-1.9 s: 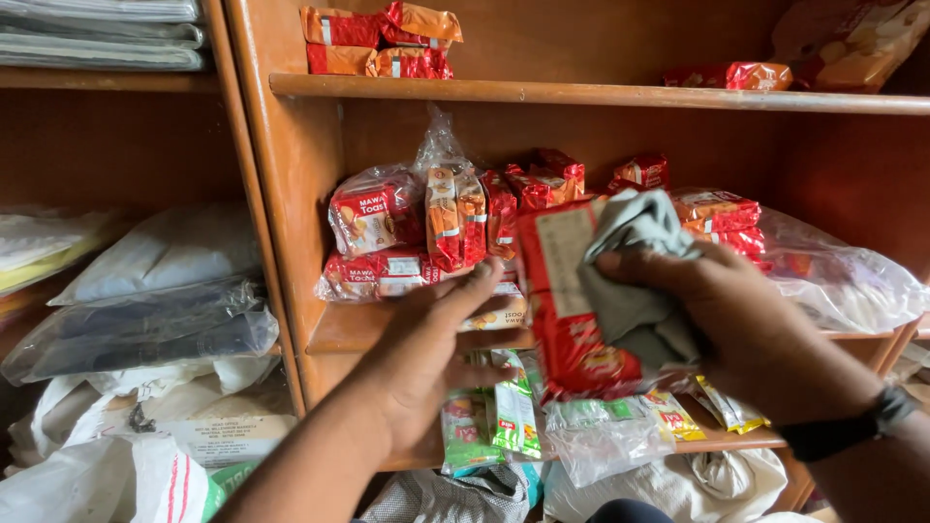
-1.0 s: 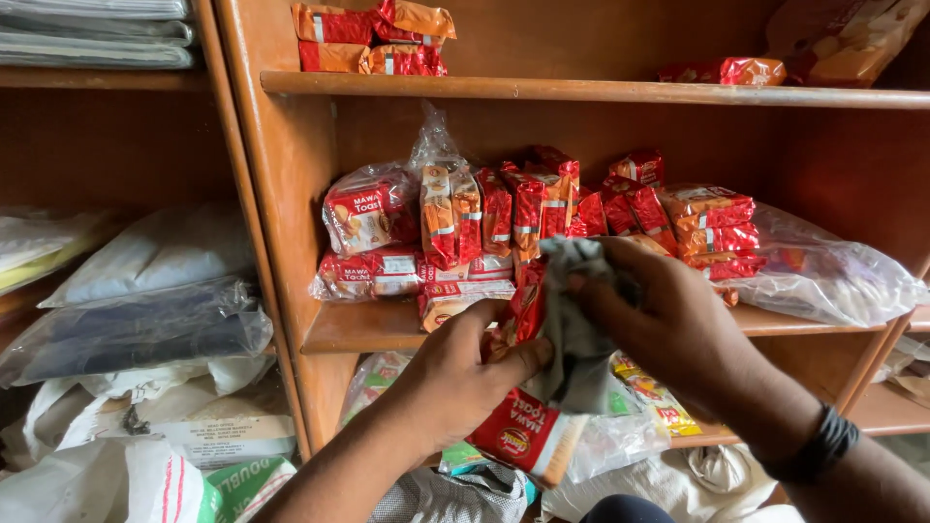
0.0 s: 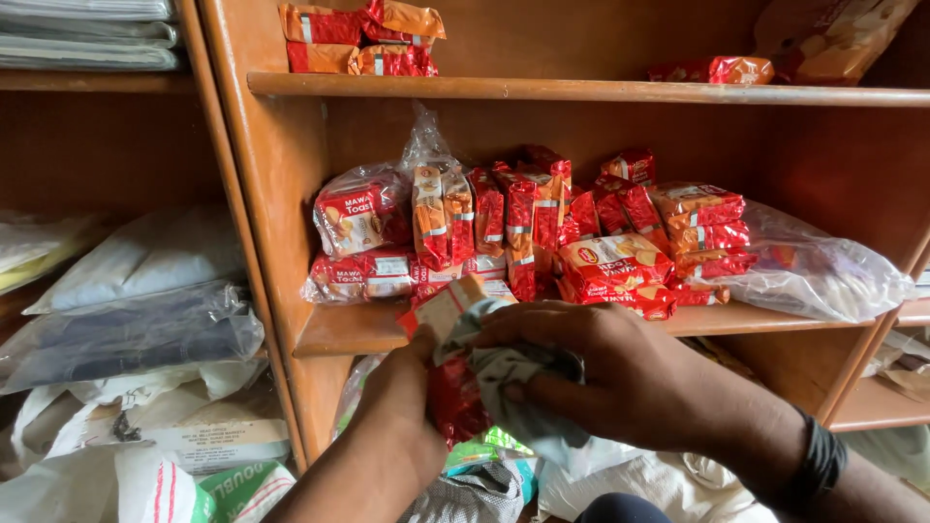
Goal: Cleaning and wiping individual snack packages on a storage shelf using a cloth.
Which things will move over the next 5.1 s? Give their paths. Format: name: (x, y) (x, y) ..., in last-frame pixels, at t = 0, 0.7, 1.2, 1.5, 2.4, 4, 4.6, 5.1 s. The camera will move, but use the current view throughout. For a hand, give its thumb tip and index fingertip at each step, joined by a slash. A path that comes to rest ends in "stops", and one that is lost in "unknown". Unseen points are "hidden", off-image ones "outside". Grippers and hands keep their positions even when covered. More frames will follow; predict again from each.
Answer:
grey-green cloth: (516, 378) (524, 370) (512, 372) (535, 377) (581, 367) (588, 205) (602, 222) (633, 220)
red and orange Mawa Toast packet: (453, 356) (456, 363) (459, 303) (457, 331) (488, 330) outside outside outside
red and orange Mawa Toast packet: (474, 315) (474, 315) (474, 315) (474, 315) (474, 315) (474, 315) (474, 315) (481, 291)
left hand: (428, 329)/(468, 335) (442, 305)/(496, 313) (438, 276)/(539, 302) (449, 281)/(546, 321) (451, 270)/(536, 279) outside outside (469, 334)/(460, 279)
right hand: (528, 388)/(482, 335) (531, 324)/(515, 288) (520, 384)/(491, 322) (549, 376)/(513, 319) (562, 340)/(529, 290) (571, 192)/(575, 156) (590, 203)/(592, 175) (651, 188)/(630, 177)

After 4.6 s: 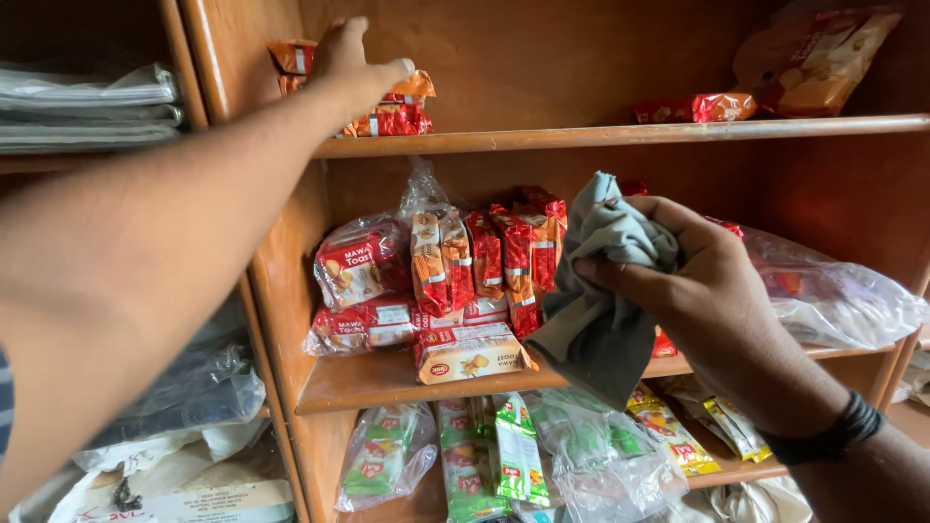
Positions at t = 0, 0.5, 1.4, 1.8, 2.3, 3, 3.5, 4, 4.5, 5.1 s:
grey-green cloth: (604, 288) (638, 282) (570, 373) (494, 372) (496, 425) (556, 369) (463, 424) (537, 370) (561, 369) (555, 376)
red and orange Mawa Toast packet: (472, 353) (485, 360) (481, 410) (432, 406) (434, 395) (436, 375) (377, 346) (443, 412) (450, 419) (435, 415)
left hand: (403, 64)/(365, 26) (475, 395)/(463, 335) (507, 441)/(449, 295) (501, 434)/(423, 282) (533, 454)/(445, 273) (432, 339)/(466, 306) (388, 302)/(427, 311) (418, 320)/(489, 337) (416, 318)/(480, 328) (395, 305)/(481, 330)
right hand: (590, 270)/(590, 237) (654, 249)/(630, 236) (561, 352)/(548, 304) (507, 386)/(488, 330) (509, 400)/(477, 318) (539, 345)/(518, 293) (497, 469)/(443, 400) (541, 344)/(522, 290) (561, 339)/(535, 303) (557, 350)/(533, 310)

